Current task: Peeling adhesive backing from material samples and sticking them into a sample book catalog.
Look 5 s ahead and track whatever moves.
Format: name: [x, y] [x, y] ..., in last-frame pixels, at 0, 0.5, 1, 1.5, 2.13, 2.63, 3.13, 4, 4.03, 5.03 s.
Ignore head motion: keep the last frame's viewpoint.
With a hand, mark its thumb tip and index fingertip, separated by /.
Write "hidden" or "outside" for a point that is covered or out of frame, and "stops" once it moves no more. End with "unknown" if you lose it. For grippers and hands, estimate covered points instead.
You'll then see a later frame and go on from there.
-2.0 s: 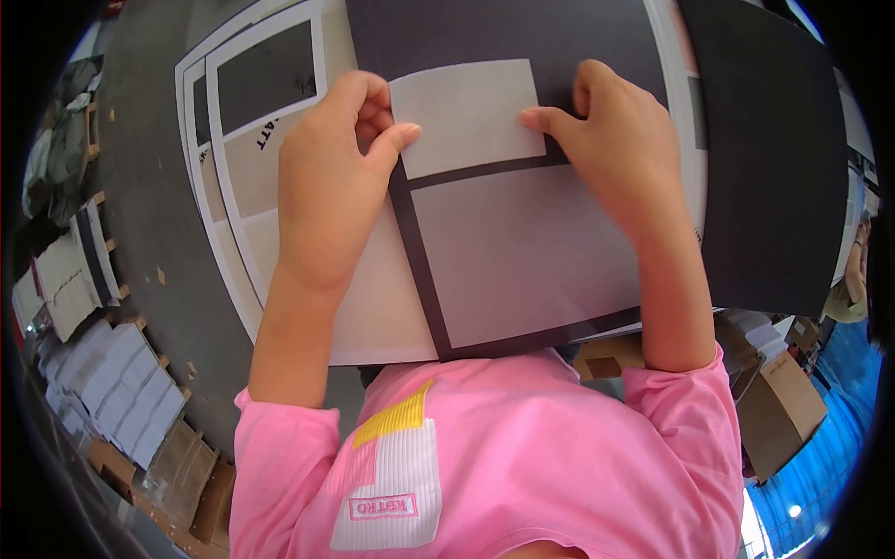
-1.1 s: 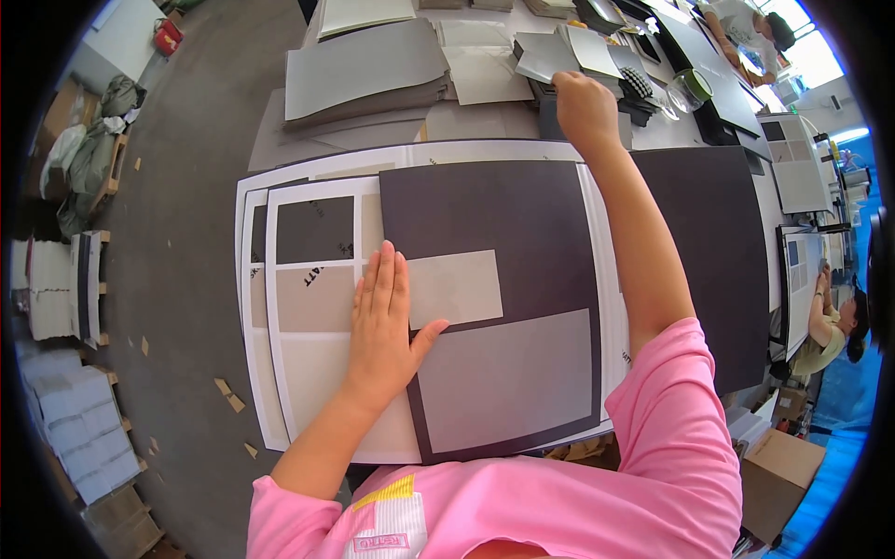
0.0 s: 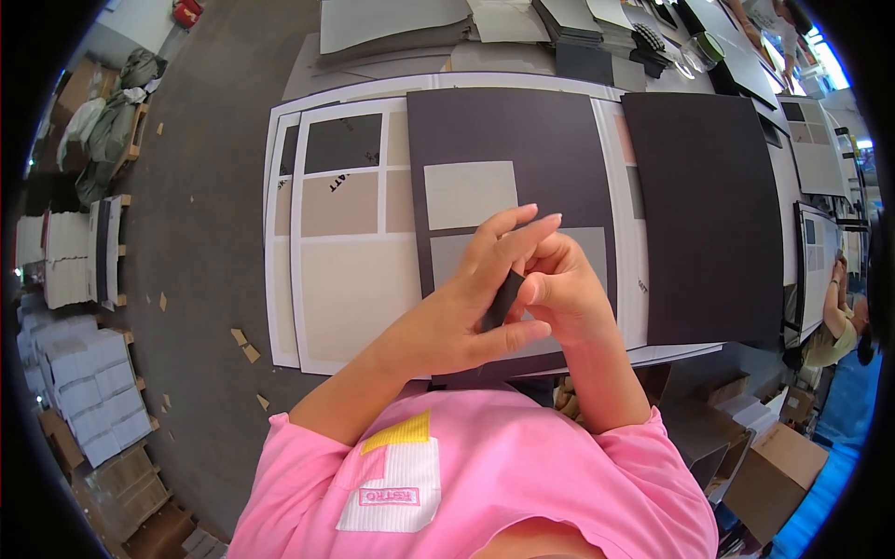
dark gray sample with logo: [503, 299] [505, 321] [506, 310] [490, 283] [490, 270] [517, 314] [531, 257] [486, 140] [486, 138] [461, 128]
brown backing paper: hidden hidden hidden hidden hidden hidden [549, 239] [562, 195] [555, 190] [557, 164]
left hand: [535, 333]/[545, 222] [539, 349]/[553, 242] [528, 334]/[555, 235] [506, 304]/[531, 224] [502, 289]/[522, 208] [514, 281]/[543, 242] [494, 237]/[510, 243] [435, 143]/[432, 118] [438, 144]/[436, 116] [431, 135]/[419, 129]
right hand: [516, 283]/[518, 278] [515, 298]/[516, 304] [529, 299]/[521, 286] [518, 292]/[514, 285] [515, 279]/[513, 273] [549, 254]/[547, 255] [569, 220]/[564, 223] [549, 144]/[548, 151] [534, 150]/[543, 159] [510, 133]/[536, 138]

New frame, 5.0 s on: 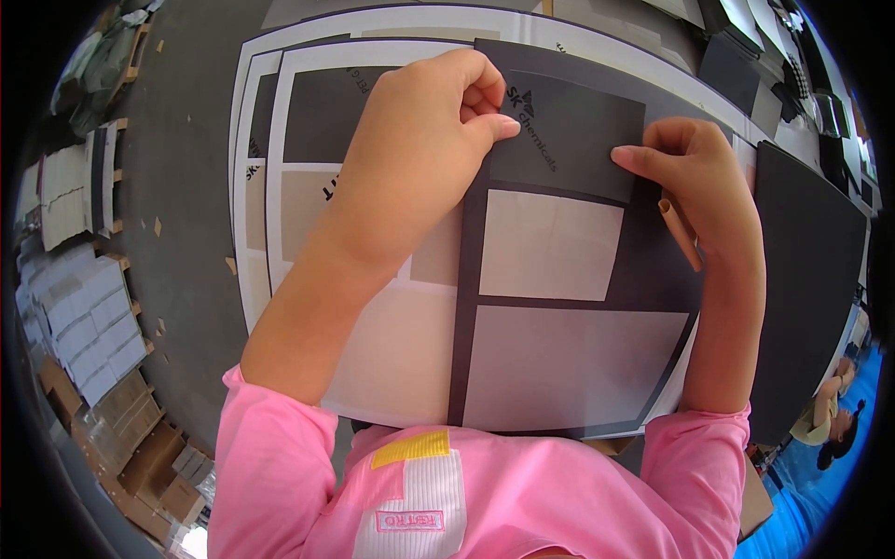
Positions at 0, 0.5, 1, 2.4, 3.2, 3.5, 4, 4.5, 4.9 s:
light gray sample: hidden hidden hidden hidden [798, 42] [642, 330] [595, 487] [596, 512] [591, 464]
brown backing paper: [680, 233] [678, 234] [674, 234] hidden [801, 144] [630, 398] [592, 523] [601, 536] [592, 520]
left hand: [508, 125]/[489, 109] [506, 126]/[489, 113] [507, 127]/[490, 110] [560, 188]/[534, 79] [618, 214]/[563, 57] [651, 442]/[723, 236] [596, 503]/[670, 439] [599, 529]/[684, 459] [593, 474]/[663, 429]
right hand: [628, 151]/[664, 179] [625, 150]/[658, 180] [622, 153]/[643, 176] [766, 105]/[784, 89] unknown

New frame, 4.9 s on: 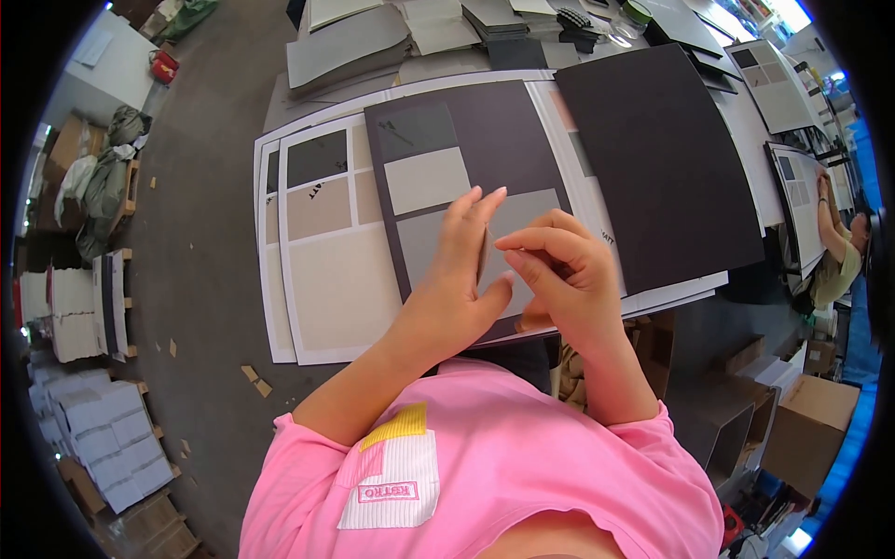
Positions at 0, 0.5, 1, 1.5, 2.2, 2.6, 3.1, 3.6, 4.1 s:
light gray sample: [485, 259] [488, 255] [507, 259] [525, 192] [511, 153] [511, 163] stops
brown backing paper: [533, 323] [529, 323] [554, 307] hidden hidden hidden hidden hidden hidden
brown backing paper: hidden hidden [546, 279] [635, 239] [589, 198] [588, 209] [585, 210] [580, 209] [577, 208]
left hand: [508, 284]/[503, 196] [493, 271]/[494, 195] [518, 281]/[519, 193] [471, 204]/[447, 171] [480, 162]/[472, 162] [480, 175]/[473, 170] stops
right hand: [515, 256]/[507, 249] [505, 259]/[502, 260] [531, 242]/[526, 246] [664, 180]/[656, 183] [548, 156]/[559, 160] [549, 166]/[558, 172] [547, 168]/[556, 172] stops

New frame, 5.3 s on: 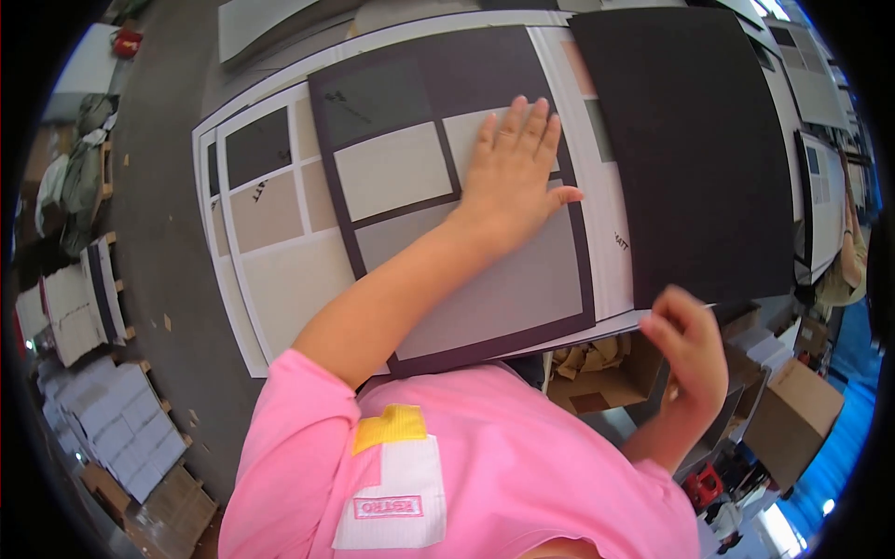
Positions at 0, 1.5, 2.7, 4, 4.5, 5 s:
plain dark gray sample: hidden outside [512, 340] [524, 354] [527, 360] [518, 362]
left hand: [575, 193]/[555, 118] [569, 193]/[548, 119] [540, 336]/[577, 235] [537, 374]/[557, 217] [542, 377]/[563, 221] [533, 377]/[560, 223]
right hand: [641, 322]/[659, 330] outside [523, 314]/[525, 306] [528, 323]/[537, 307] [529, 324]/[537, 321] [542, 334]/[541, 326]

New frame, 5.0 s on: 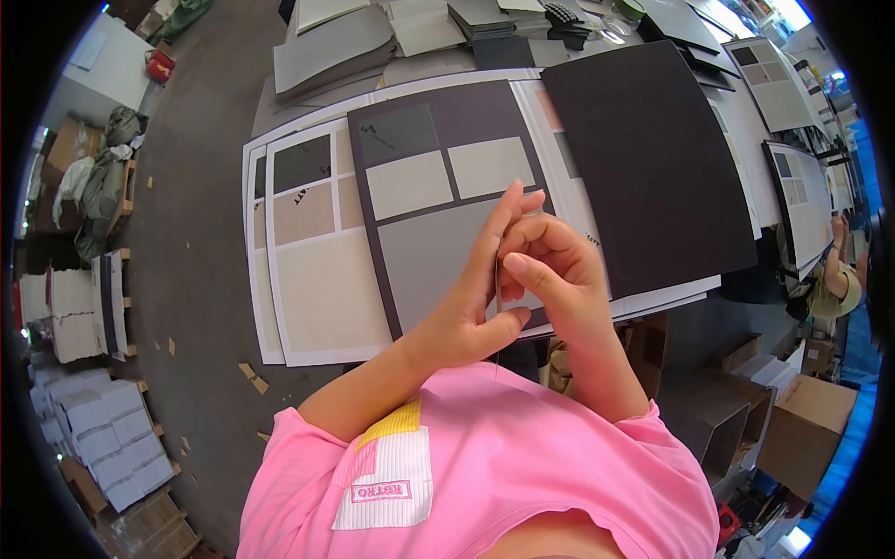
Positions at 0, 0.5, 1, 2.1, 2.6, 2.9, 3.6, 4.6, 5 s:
plain dark gray sample: [496, 291] [495, 285] [499, 286] [503, 309] [511, 324] [503, 315] [486, 239] [497, 310] [500, 309]
left hand: [512, 317]/[514, 183] [505, 297]/[518, 185] [505, 284]/[521, 185] [506, 323]/[512, 173] [518, 343]/[516, 178] [512, 332]/[515, 180] [505, 271]/[429, 168] [531, 323]/[532, 208] [537, 329]/[516, 207]
right hand: [510, 259]/[510, 257] [514, 275]/[507, 268] [515, 272]/[508, 268] [488, 259]/[496, 257] [496, 257]/[501, 258] [507, 264]/[507, 261] [524, 239]/[525, 248] [496, 286]/[513, 286] [491, 290]/[512, 289]

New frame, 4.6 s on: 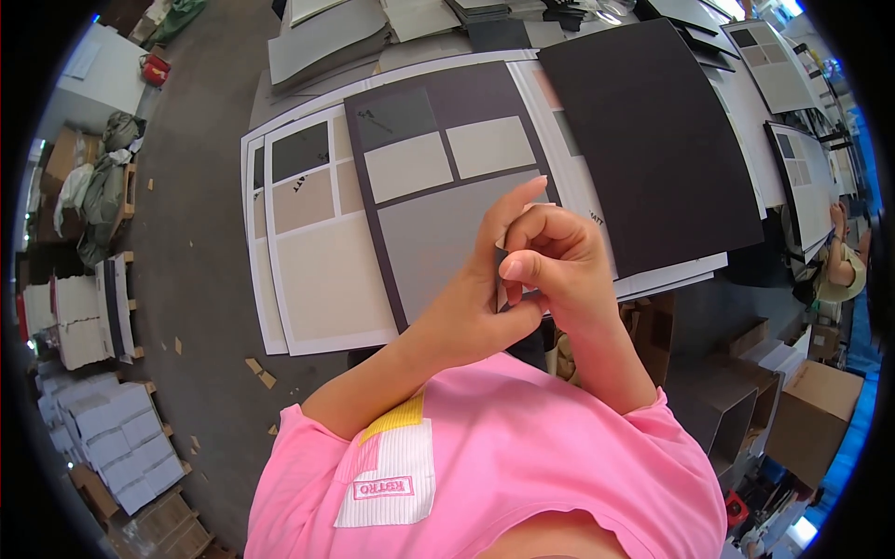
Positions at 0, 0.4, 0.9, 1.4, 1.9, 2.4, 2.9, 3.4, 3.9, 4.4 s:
plain dark gray sample: [499, 286] [502, 286] [503, 293] [485, 261] [494, 237] [486, 133] [470, 86] [478, 104] stops
brown backing paper: hidden hidden hidden hidden hidden [630, 161] [546, 133] [562, 129] stops
left hand: [535, 301]/[531, 181] [541, 308]/[515, 181] [544, 316]/[536, 182] [516, 277]/[510, 175] [529, 279]/[537, 199] [443, 137]/[423, 121] [431, 92]/[421, 94] [440, 110]/[435, 107] [444, 114]/[436, 108] [446, 115]/[438, 107]
right hand: [497, 261]/[515, 261] [492, 266]/[514, 265] [495, 267]/[523, 269] [508, 249]/[503, 238] [531, 219]/[527, 222] [665, 103]/[634, 96] [509, 85]/[520, 91] [509, 101]/[522, 106] stops

